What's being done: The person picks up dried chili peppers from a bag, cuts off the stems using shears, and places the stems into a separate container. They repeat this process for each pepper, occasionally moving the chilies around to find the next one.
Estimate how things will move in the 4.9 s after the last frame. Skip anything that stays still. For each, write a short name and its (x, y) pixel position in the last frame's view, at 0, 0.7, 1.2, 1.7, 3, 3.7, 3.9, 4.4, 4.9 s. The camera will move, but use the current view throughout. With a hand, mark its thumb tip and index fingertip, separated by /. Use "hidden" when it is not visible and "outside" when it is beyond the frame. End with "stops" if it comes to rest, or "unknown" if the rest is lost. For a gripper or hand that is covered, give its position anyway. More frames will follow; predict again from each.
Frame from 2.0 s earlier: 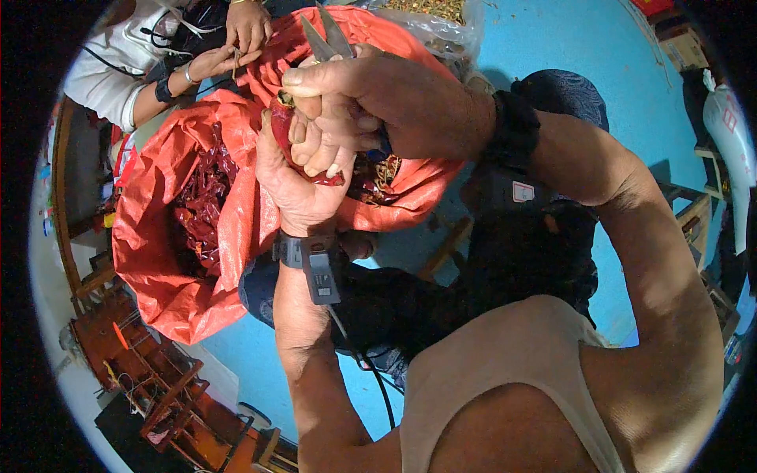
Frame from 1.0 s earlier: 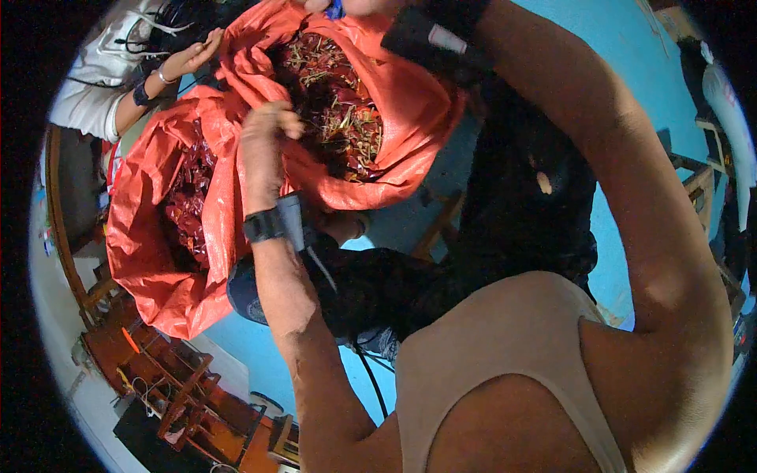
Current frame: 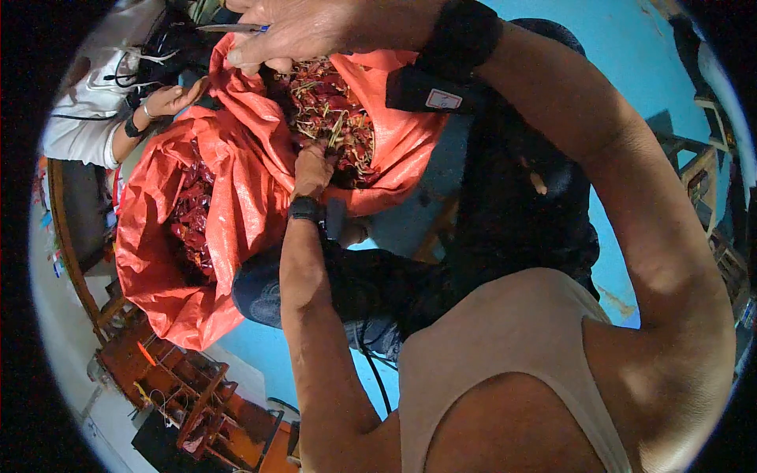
blue-handled shears: (253, 28) (271, 73) (271, 68) (255, 59) (285, 86) (277, 63) (273, 61) (271, 70) (284, 68)
large dried red chili pepper: hidden hidden hidden hidden (257, 112) (261, 115) (259, 117) (271, 141) hidden
chili stem: hidden hidden hidden hidden hidden (266, 108) (261, 108) (248, 122) (255, 99)
left hand: (326, 155)/(324, 141) (244, 114)/(242, 93) (156, 215)/(163, 195) (343, 171)/(342, 164) (269, 113)/(273, 100) (281, 109)/(274, 98) (268, 115)/(273, 105) (242, 131)/(276, 106) (151, 220)/(160, 185)
right hand: (234, 57)/(265, 62) (262, 101)/(284, 98) (276, 94)/(267, 89) (239, 88)/(263, 79) (286, 100)/(289, 92) (271, 101)/(294, 99) (261, 96)/(296, 102) (267, 106)/(280, 135) (274, 97)/(288, 108)

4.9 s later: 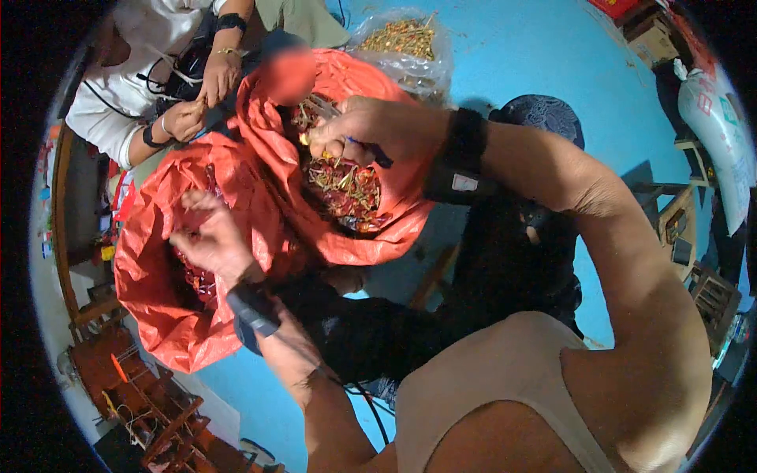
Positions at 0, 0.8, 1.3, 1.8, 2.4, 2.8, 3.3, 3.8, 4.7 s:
blue-handled shears: (334, 117) (376, 105) (337, 71) (325, 114) (317, 94) (324, 81) (311, 133) (345, 136) (383, 93)
small dried red chili pepper: hidden hidden (330, 165) (230, 170) hidden hidden hidden hidden hidden
dried orange chili pepper: hidden hidden hidden hidden hidden (335, 167) (323, 165) (303, 154) hidden
left hand: (169, 228)/(184, 197) (384, 218)/(386, 207) (327, 168)/(330, 165) (238, 183)/(244, 180) (358, 226)/(356, 216) (340, 175)/(338, 172) (331, 167)/(331, 146) (305, 152)/(314, 151) (187, 221)/(196, 202)
right hand: (323, 141)/(329, 152) (304, 77)/(311, 92) (318, 95)/(337, 105) (319, 141)/(331, 133) (304, 119)/(316, 123) (308, 101)/(325, 100) (300, 161)/(326, 154) (298, 122)/(313, 126) (337, 47)/(346, 52)

